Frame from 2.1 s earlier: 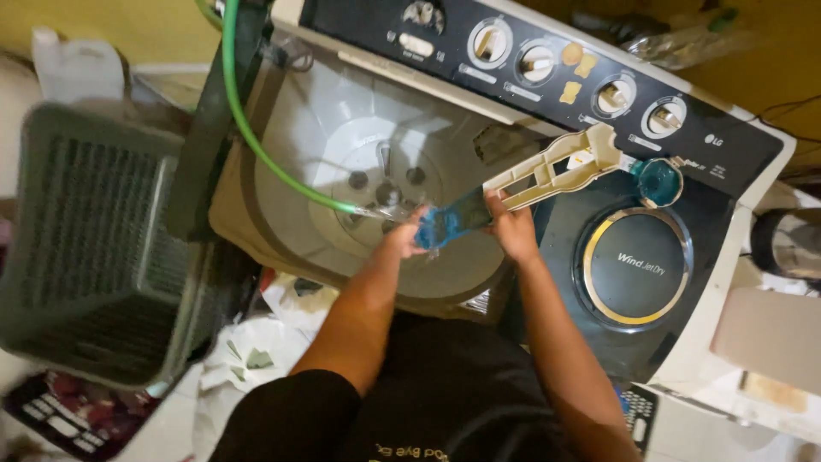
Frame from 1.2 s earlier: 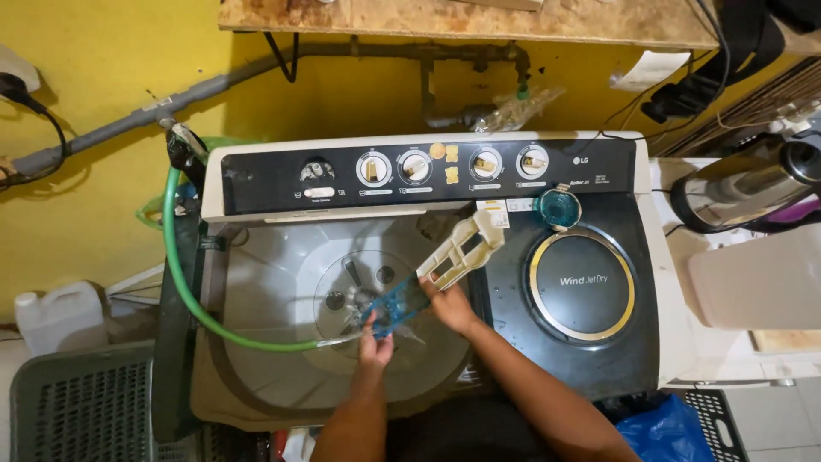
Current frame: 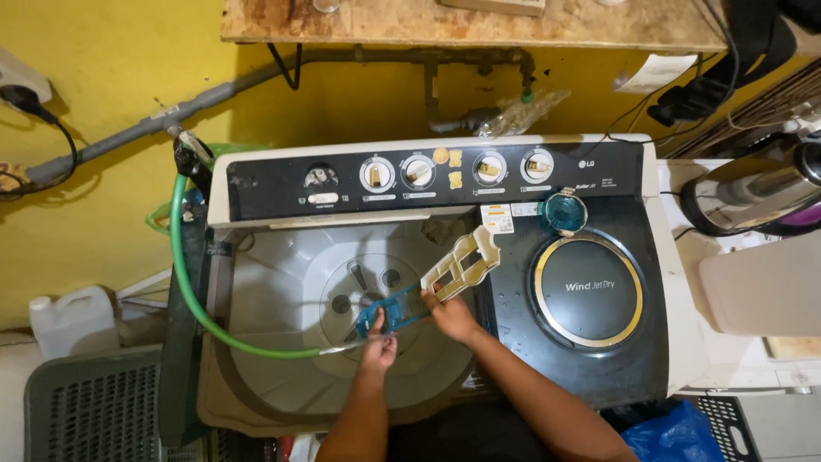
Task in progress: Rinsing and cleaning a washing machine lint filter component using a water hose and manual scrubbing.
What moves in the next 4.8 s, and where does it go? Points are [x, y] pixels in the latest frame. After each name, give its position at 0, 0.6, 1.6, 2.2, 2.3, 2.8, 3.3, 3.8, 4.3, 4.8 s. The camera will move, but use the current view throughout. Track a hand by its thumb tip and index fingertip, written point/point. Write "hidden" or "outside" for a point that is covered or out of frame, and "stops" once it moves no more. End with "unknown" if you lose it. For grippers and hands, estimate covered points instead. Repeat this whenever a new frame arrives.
cream and blue lint filter: [431, 285] [435, 280] [430, 287] [430, 281] [426, 283] [432, 278] [444, 280] [443, 278] [451, 275] [457, 271]
left hand: [384, 306]/[386, 315] [395, 330]/[391, 311] [380, 307]/[384, 321] [390, 314]/[397, 323] [386, 327]/[394, 325] [405, 337]/[397, 327] [397, 327]/[395, 317] [399, 335]/[395, 327] [377, 328]/[379, 322] [392, 342]/[391, 344]
right hand: [424, 291]/[422, 285] [430, 287]/[426, 290] [419, 293]/[419, 287] [417, 293]/[415, 290] [415, 294]/[411, 294] [424, 285]/[421, 292] [423, 287]/[430, 294] [428, 283]/[435, 292] [430, 283]/[435, 306] [438, 279]/[437, 289]

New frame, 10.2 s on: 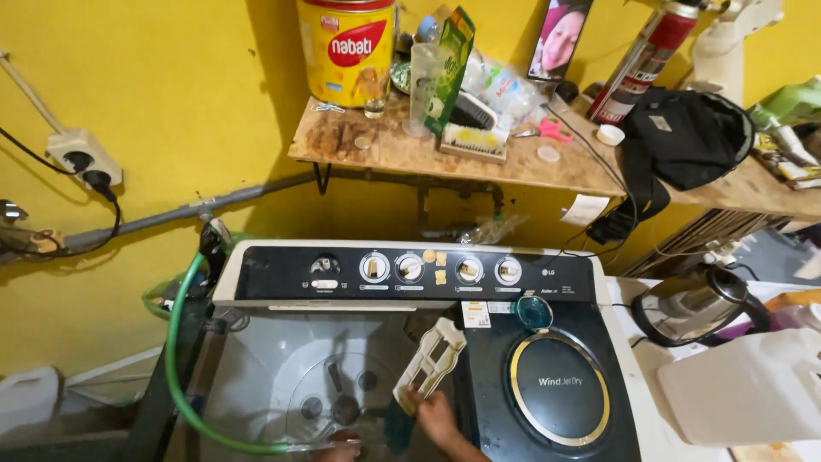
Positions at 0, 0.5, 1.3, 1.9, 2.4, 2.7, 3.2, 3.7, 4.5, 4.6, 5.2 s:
cream and blue lint filter: [422, 379] [419, 384] [418, 374] [424, 372] [431, 348] [427, 334] [420, 349] [443, 334] [463, 343] [461, 343] [459, 370]
green water hose: [174, 391] [174, 391] [174, 391] [174, 391] [179, 386] [189, 396] [206, 406] [197, 408] stops
right hand: [408, 386]/[404, 392] [405, 399]/[403, 399] [406, 388]/[402, 389] [410, 384]/[407, 386] [415, 361]/[416, 357] [410, 342]/[414, 341] [408, 350]/[421, 351] [433, 337]/[433, 335] [472, 332]/[461, 332] [471, 337]/[462, 335] [456, 366]/[460, 367]

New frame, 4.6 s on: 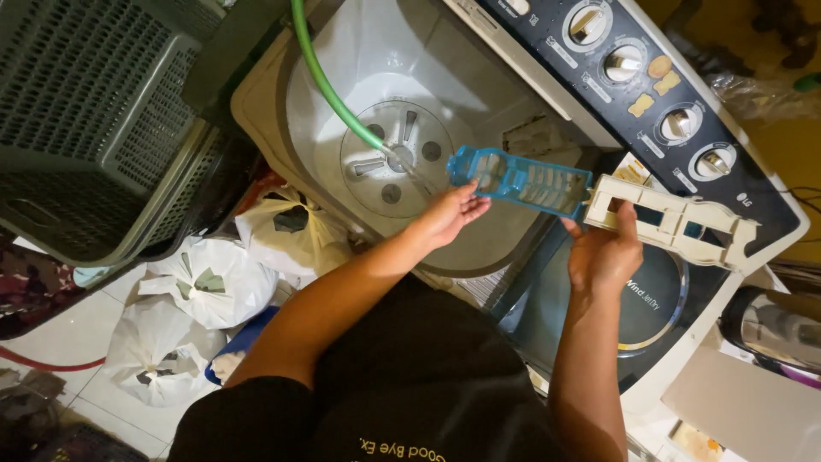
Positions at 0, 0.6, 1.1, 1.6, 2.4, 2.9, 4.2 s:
cream and blue lint filter: [600, 200] [551, 217] [535, 221] [534, 221] [546, 224] [545, 220] [541, 210]
left hand: [479, 177]/[479, 190] [441, 189]/[442, 192] [429, 208]/[434, 217] [429, 201]/[429, 207] [430, 190]/[415, 189] [436, 189]/[413, 190] [435, 198]/[419, 186]
right hand: [627, 204]/[615, 194] [566, 214]/[566, 218] [554, 214]/[550, 215] [550, 215]/[548, 216] [558, 221]/[562, 227] [555, 218]/[560, 223] [557, 208]/[558, 210]

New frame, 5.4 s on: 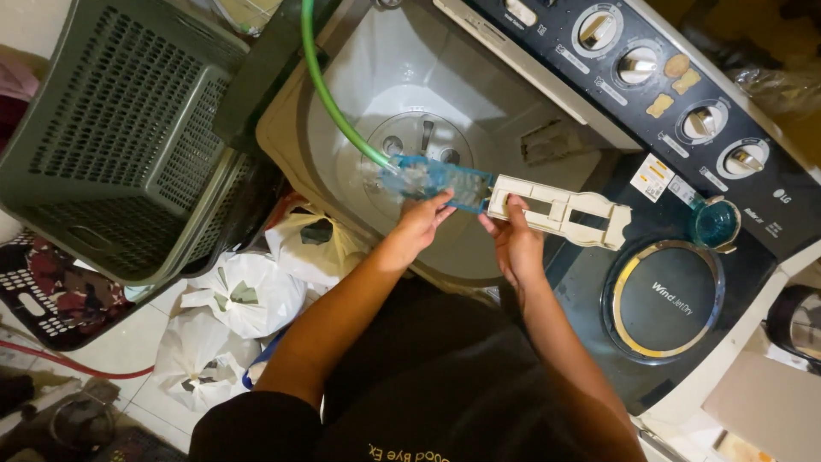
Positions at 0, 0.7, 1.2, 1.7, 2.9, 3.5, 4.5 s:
cream and blue lint filter: [507, 199] [490, 197] [529, 183] [509, 180] [468, 210] [462, 207] [463, 203]
left hand: [456, 188]/[441, 188] [457, 190]/[446, 192] [471, 216]/[463, 219] [462, 213]/[450, 184] [439, 210]/[437, 195] [442, 203]/[433, 187] [442, 195]/[440, 191]
right hand: [515, 200]/[513, 199] [496, 200]/[490, 200] [533, 177]/[518, 189] [503, 182]/[493, 194] [477, 204]/[466, 206] [470, 208]/[460, 209] [476, 199]/[461, 203]

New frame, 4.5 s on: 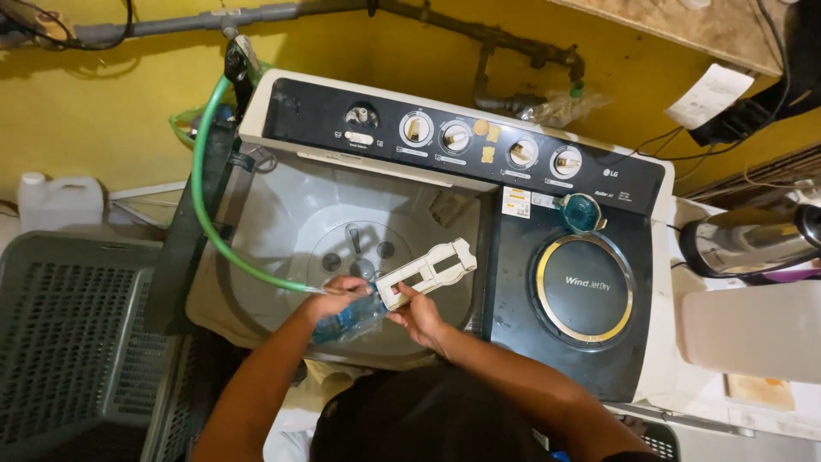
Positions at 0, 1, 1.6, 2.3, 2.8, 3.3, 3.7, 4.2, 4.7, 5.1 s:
cream and blue lint filter: [394, 289] [399, 281] [393, 284] [397, 283] [401, 282] [407, 278] [395, 282] [394, 280] stops
right hand: [399, 282]/[391, 290] [400, 275]/[391, 289] [406, 274]/[392, 287] [413, 269]/[398, 283] [417, 267]/[404, 281] [420, 266]/[409, 276] [399, 271]/[389, 280] [402, 271]/[389, 280] [401, 270]/[387, 280] [396, 279]/[398, 280]

